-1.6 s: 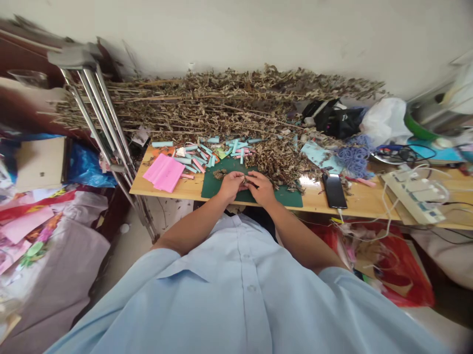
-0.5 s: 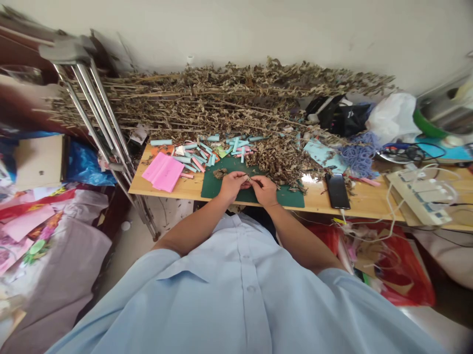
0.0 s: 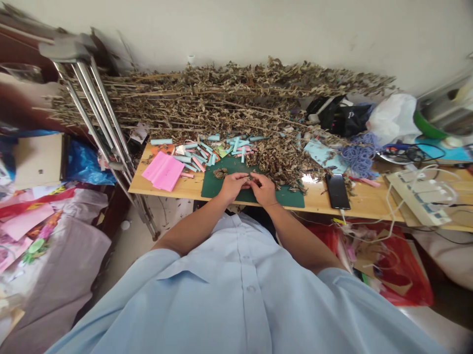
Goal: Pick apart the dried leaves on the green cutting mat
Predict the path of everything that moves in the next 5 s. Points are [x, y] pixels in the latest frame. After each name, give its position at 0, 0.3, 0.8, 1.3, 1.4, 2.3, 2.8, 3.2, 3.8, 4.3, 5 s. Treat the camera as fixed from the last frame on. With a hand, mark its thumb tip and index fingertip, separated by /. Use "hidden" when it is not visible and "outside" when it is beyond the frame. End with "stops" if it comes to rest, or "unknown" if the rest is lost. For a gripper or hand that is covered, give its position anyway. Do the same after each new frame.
right hand: [250, 181]/[250, 177] [251, 181]/[249, 180] [251, 180]/[248, 179] [250, 182]/[248, 182] [250, 181]/[249, 182] [253, 180]/[252, 178] [257, 178]/[256, 180] [265, 175]/[262, 179] [250, 215]/[244, 212] [253, 190]/[254, 183] [251, 185]/[249, 184]

